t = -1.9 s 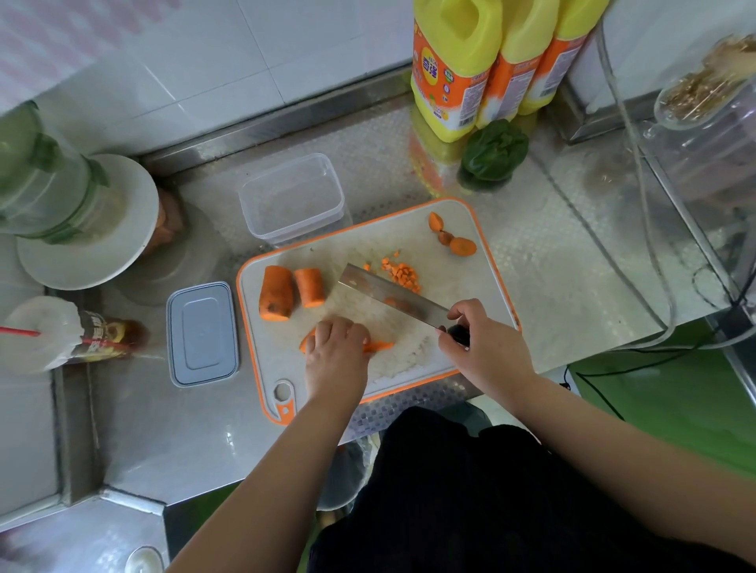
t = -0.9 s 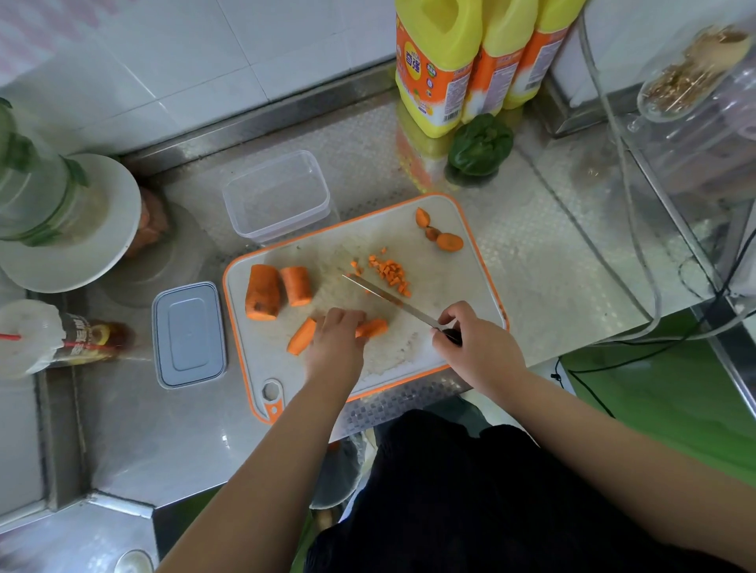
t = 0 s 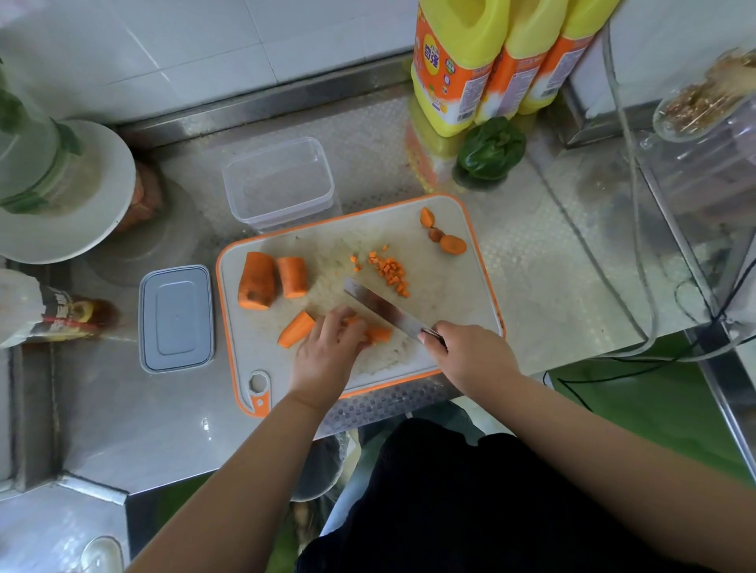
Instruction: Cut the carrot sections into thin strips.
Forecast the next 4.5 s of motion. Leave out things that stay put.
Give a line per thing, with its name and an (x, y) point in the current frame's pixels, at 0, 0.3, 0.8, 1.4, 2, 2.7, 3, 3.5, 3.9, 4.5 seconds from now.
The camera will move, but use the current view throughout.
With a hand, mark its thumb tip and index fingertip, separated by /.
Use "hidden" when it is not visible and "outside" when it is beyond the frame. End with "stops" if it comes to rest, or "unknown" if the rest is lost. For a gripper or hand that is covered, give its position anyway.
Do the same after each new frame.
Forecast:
steel kitchen knife with black handle: (395, 314) (384, 314) (382, 313) (380, 315) (374, 316) (363, 304) (365, 301) (361, 306) (358, 306) (361, 298)
left hand: (360, 343)/(359, 328) (360, 326)/(362, 323) (374, 327)/(367, 323) (370, 325)/(362, 321) (360, 318)/(359, 320) stops
right hand: (424, 330)/(444, 346) (413, 331)/(434, 349) (409, 331)/(428, 349) (412, 335)/(425, 345) (408, 337)/(415, 343) (391, 329)/(401, 337) (393, 324)/(406, 337) (396, 327)/(402, 338) (387, 331)/(398, 341) (391, 322)/(401, 328)

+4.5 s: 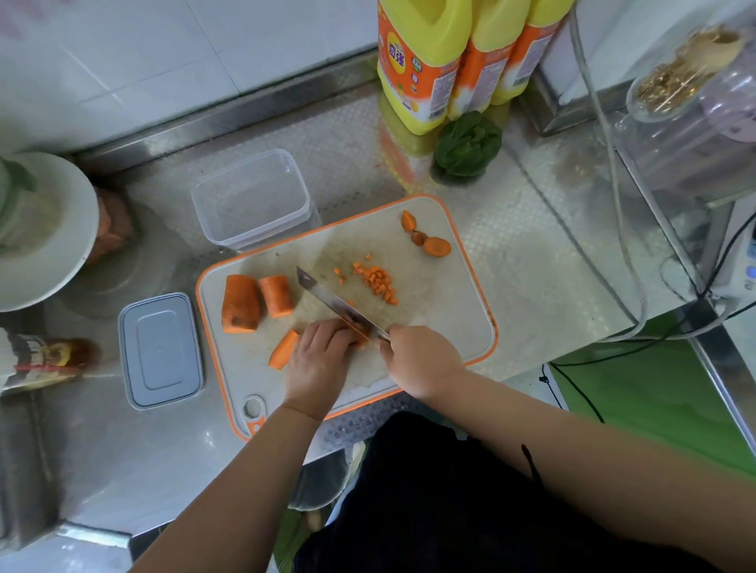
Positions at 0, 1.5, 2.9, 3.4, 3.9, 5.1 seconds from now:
steel kitchen knife with black handle: (348, 312) (398, 283) (379, 321) (376, 327) (375, 311) (366, 333)
carrot slab: (358, 338) (366, 332) (364, 321) (356, 320) (362, 325) (356, 336)
left hand: (346, 333)/(348, 334) (355, 329)/(358, 321) (366, 336)/(363, 338) (365, 333)/(363, 333) (363, 334)/(363, 334) (359, 344)/(357, 344)
right hand: (381, 334)/(392, 338) (426, 316)/(442, 333) (414, 331)/(424, 333) (414, 338)/(425, 340) (404, 330)/(416, 335) (400, 344)/(410, 345)

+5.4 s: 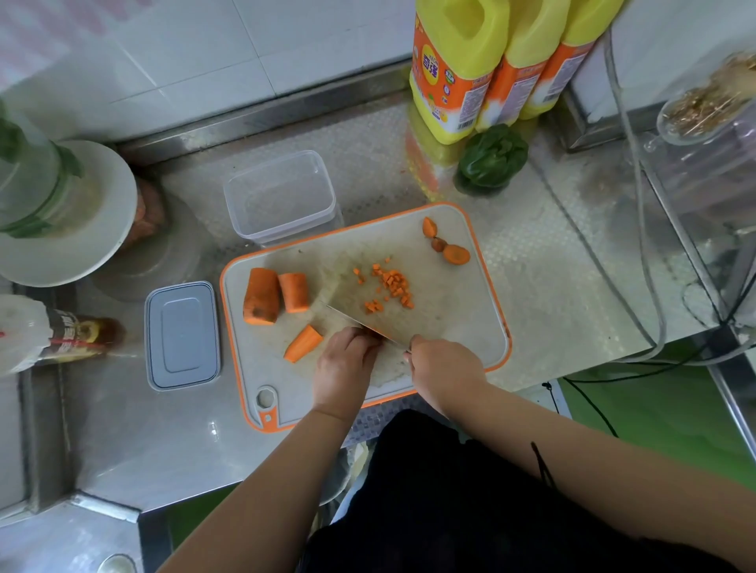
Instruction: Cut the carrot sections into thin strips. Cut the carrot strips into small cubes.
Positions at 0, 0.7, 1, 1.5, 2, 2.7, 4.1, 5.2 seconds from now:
steel kitchen knife with black handle: (374, 332) (374, 335) (377, 316) (373, 339) (377, 329) (375, 329) (396, 316) (383, 301)
carrot slab: (371, 334) (367, 335) (368, 338) (368, 342) (370, 352) (372, 351) (374, 330) hidden
left hand: (375, 342)/(375, 343) (373, 345)/(373, 343) (367, 345)/(371, 346) (366, 350)/(369, 348) (362, 352)/(363, 352) (359, 348)/(363, 349) (360, 344)/(368, 337) (346, 343)/(310, 311)
right hand: (414, 350)/(419, 351) (407, 352)/(419, 356) (400, 343)/(415, 354) (406, 357)/(415, 361) (405, 353)/(420, 365) (397, 353)/(416, 368) (418, 343)/(436, 357) (426, 303)/(433, 293)

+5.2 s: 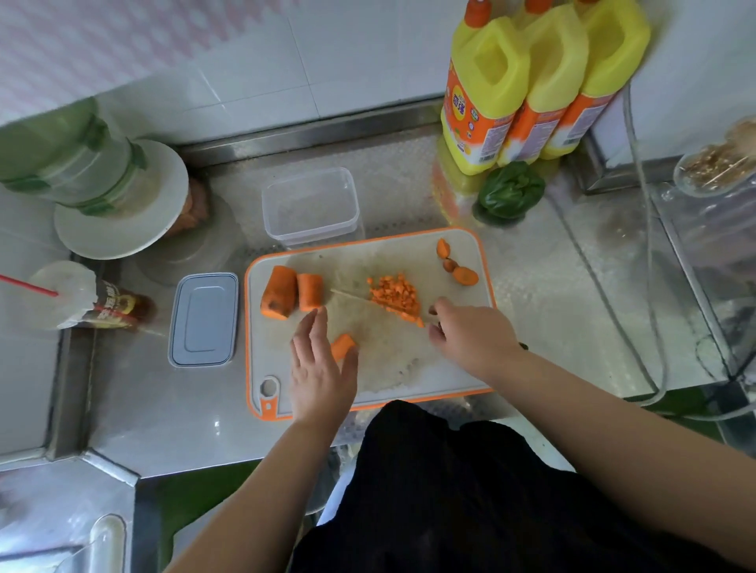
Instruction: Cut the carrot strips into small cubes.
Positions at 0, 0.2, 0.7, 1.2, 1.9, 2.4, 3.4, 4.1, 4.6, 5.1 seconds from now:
steel kitchen knife with black handle: (390, 310) (418, 326) (442, 328) (462, 307) (399, 323) (384, 317) (376, 340) (376, 339) (369, 342) (366, 333)
tapered carrot slab: (341, 347) hidden hidden hidden (364, 347) stops
left hand: (350, 343)/(322, 310) (384, 363)/(389, 298) (368, 338)/(404, 285) (381, 302)/(380, 285) (357, 359)/(361, 338) (348, 344)/(360, 335) (347, 372)/(358, 359) (361, 355)/(367, 352) (360, 349)/(364, 351) (360, 346)/(359, 347)
right hand: (430, 316)/(438, 308) (451, 365)/(459, 335) (479, 359)/(484, 330) (495, 340)/(508, 323) (426, 340)/(431, 336) (409, 339)/(420, 344) (407, 347)/(427, 356) (406, 351)/(411, 352) (413, 360)/(412, 360) (396, 350)/(411, 360)

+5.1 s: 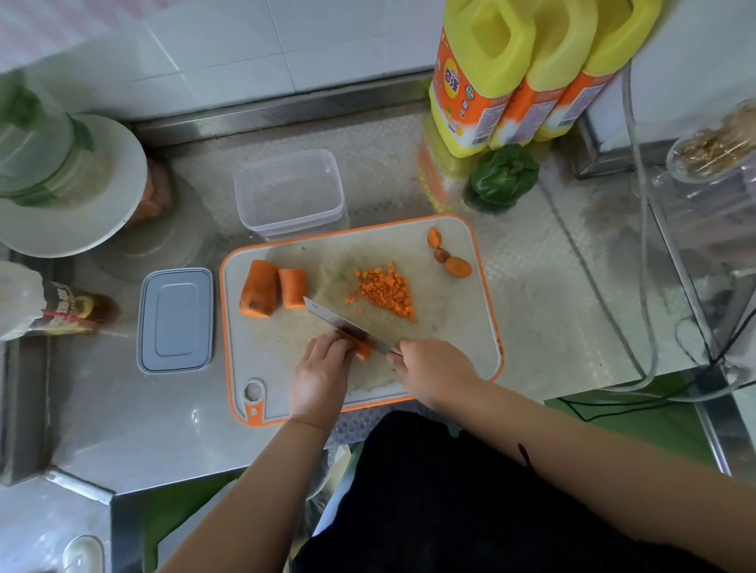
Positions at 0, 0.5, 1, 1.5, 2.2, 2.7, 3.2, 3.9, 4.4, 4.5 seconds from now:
steel kitchen knife with black handle: (357, 332) (358, 343) (357, 338) (354, 342) (365, 361) (376, 360) (404, 312) (394, 325) (397, 339) (388, 349)
left hand: (350, 345)/(349, 345) (347, 346)/(350, 346) (345, 350)/(346, 348) (344, 349)/(347, 349) (353, 322)/(352, 335) (378, 321)/(351, 344) (350, 361)/(363, 323) (355, 352)/(350, 337) (348, 364)/(339, 340) (347, 363)/(340, 338)
right hand: (390, 350)/(404, 358) (404, 365)/(402, 366) (389, 360)/(404, 368) (393, 366)/(397, 372) (384, 367)/(398, 357) (386, 363)/(396, 346) (430, 342)/(441, 339) (420, 344)/(433, 345) (425, 357)/(436, 357) (419, 364)/(431, 363)

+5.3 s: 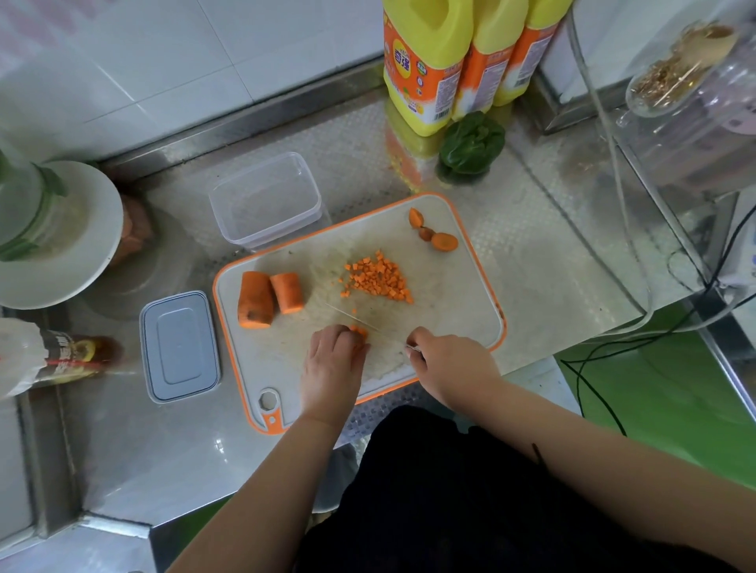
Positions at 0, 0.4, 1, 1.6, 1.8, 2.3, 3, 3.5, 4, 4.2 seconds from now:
steel kitchen knife with black handle: (378, 332) (374, 336) (366, 325) (361, 335) (361, 317) (349, 333) (359, 326) (352, 341) (361, 326) (353, 337)
left hand: (363, 344)/(355, 344) (359, 338)/(359, 340) (360, 343)/(355, 344) (358, 340)/(358, 341) (357, 341)/(357, 342) (353, 352)/(353, 353) (352, 351)/(353, 349) (353, 354)/(353, 355) stops
right hand: (408, 343)/(412, 339) (405, 347)/(413, 347) (397, 340)/(407, 343) (391, 349)/(401, 350) (389, 338)/(403, 352) (386, 349)/(397, 352) (388, 345)/(401, 355) (387, 355)/(396, 359) stops

